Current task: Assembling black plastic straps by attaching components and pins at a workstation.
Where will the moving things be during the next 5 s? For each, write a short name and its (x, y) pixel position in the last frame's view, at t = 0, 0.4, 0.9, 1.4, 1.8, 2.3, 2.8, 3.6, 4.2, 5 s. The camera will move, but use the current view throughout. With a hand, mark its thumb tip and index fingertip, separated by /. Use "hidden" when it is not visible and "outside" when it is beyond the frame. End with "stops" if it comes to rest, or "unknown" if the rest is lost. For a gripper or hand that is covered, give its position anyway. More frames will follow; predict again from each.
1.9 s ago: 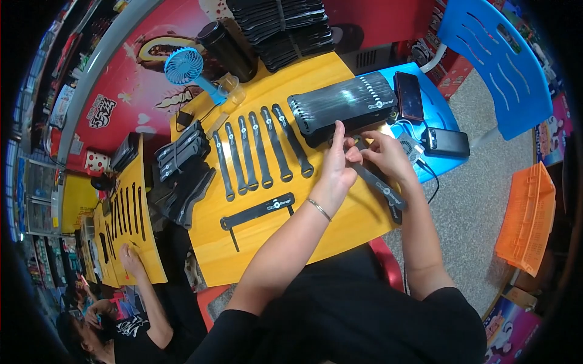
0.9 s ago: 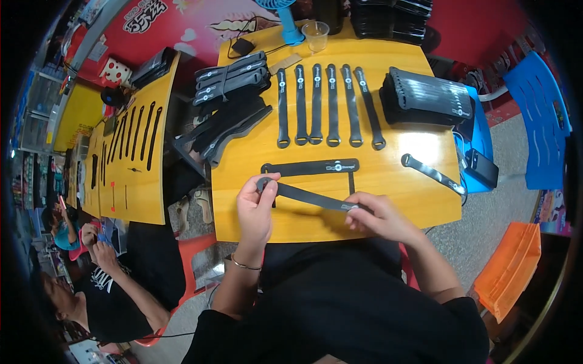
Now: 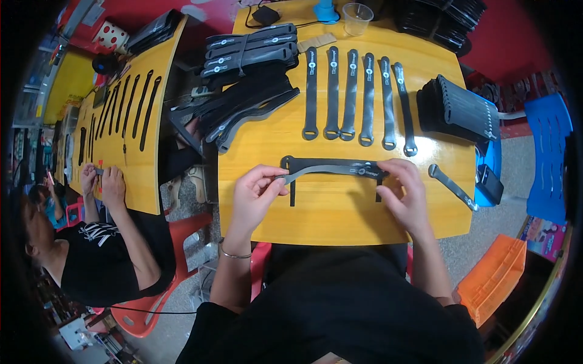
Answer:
black strap with white logo: (330, 168) (327, 173) (326, 188) (367, 179) (373, 170) (414, 172) (497, 195) (336, 203) (340, 183) (336, 172)
left hand: (283, 178)/(287, 171) (293, 195)/(295, 189) (304, 182)/(312, 174) (358, 203)/(350, 160) (362, 204)/(349, 159) (355, 206)/(344, 159) (366, 210)/(357, 162) (306, 194)/(309, 189) (288, 184)/(294, 175) (285, 169)/(282, 165)
right hand: (386, 181)/(385, 164) (362, 181)/(361, 162) (337, 184)/(338, 178) (371, 178)/(365, 172) (384, 170)/(385, 166) (428, 167)/(432, 164) (501, 196)/(505, 185) (380, 208)/(374, 201) (394, 183)/(390, 174) (392, 172)/(395, 168)

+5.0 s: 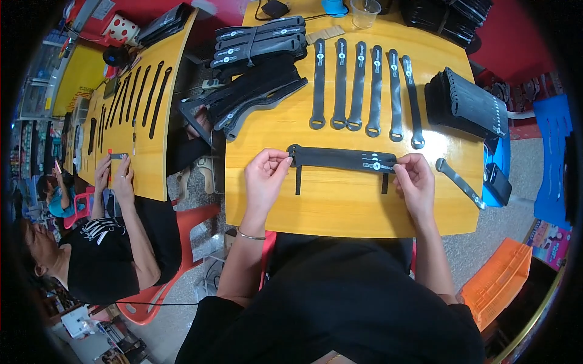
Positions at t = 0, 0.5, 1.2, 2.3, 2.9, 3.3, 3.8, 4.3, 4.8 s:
left hand: (292, 158)/(289, 154) (292, 158)/(289, 155) (292, 158)/(289, 155) (292, 157)/(288, 156) (292, 157)/(289, 156) (292, 158)/(289, 156) (291, 156)/(286, 152) (368, 190)/(361, 156) (379, 188)/(371, 146)
right hand: (398, 164)/(402, 160) (396, 163)/(404, 162) (395, 164)/(400, 162) (393, 161)/(400, 159) (394, 162)/(401, 160) (392, 162)/(400, 161) (400, 161)/(405, 155) (395, 184)/(392, 160) (403, 171)/(406, 149)

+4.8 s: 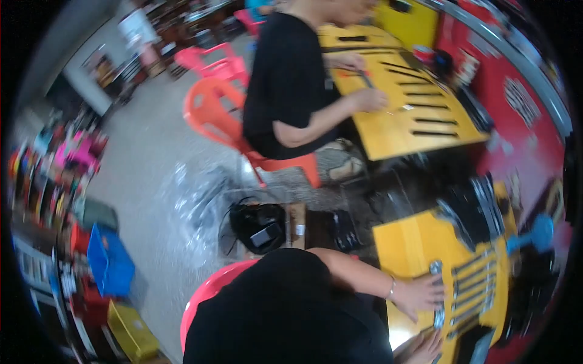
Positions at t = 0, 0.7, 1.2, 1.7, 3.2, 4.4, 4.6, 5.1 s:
black strap with white logo: outside (430, 362) outside (416, 321) (431, 293) stops
left hand: (417, 321)/(444, 303) (411, 319)/(439, 302) (416, 309)/(439, 305) (418, 309)/(422, 311) (424, 257)/(426, 255) stops
right hand: (428, 331)/(442, 325) (429, 362)/(436, 357) outside (410, 339)/(416, 335) (435, 326)/(438, 328) stops

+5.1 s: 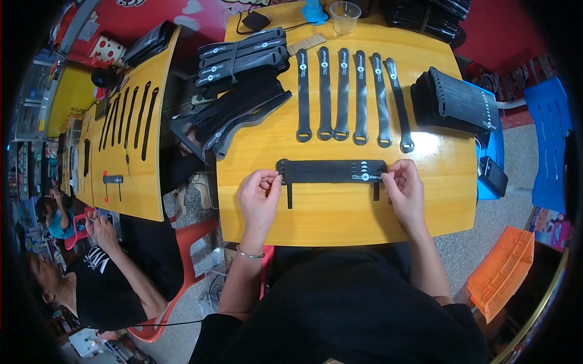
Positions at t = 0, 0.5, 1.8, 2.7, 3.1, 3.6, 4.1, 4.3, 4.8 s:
black strap with white logo: (401, 105) (401, 105) (401, 105) (401, 105) (401, 105) (397, 101) (406, 99) (365, 119) (388, 230)
left hand: (281, 176)/(277, 174) (281, 176)/(277, 175) (281, 176)/(277, 174) (309, 188)/(303, 168) (355, 210)/(350, 172) (359, 205)/(359, 172) (364, 195)/(362, 166) (356, 171)/(359, 147) (348, 227)/(352, 220)
right hand: (386, 174)/(393, 168) (384, 173)/(392, 169) (384, 172)/(392, 165) (381, 186)/(382, 172) (410, 165)/(412, 157) (405, 135)/(409, 123) (401, 128)/(403, 114) (373, 156)/(385, 135) (375, 231)/(368, 208)

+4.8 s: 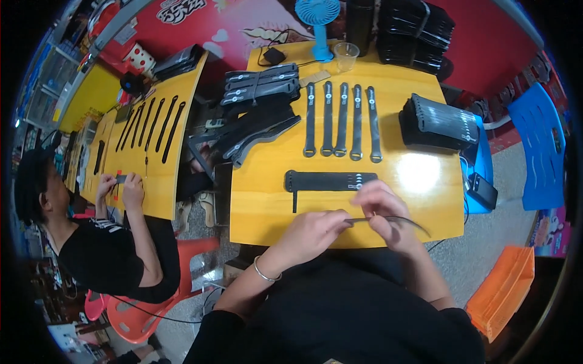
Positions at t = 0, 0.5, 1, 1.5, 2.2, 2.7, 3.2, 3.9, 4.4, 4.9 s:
black strap with white logo: (378, 218) (334, 210) (331, 194) (332, 190) stops
left hand: (344, 221)/(348, 217) (298, 211)/(299, 202) (287, 193)/(287, 187) stops
right hand: (366, 217)/(360, 198) (369, 206)/(368, 198) (382, 196)/(381, 190) (381, 193)/(384, 186) (380, 192)/(385, 185) (380, 191)/(387, 184) (379, 190)/(386, 178) (380, 187)/(386, 183) stops

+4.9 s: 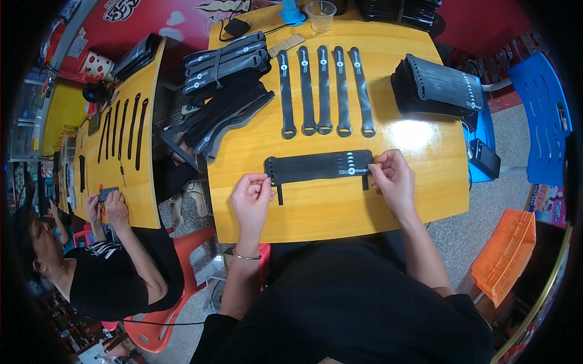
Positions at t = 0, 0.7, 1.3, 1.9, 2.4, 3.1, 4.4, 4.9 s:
left hand: (271, 178)/(268, 175) (272, 178)/(268, 176) (245, 199)/(246, 187) unknown

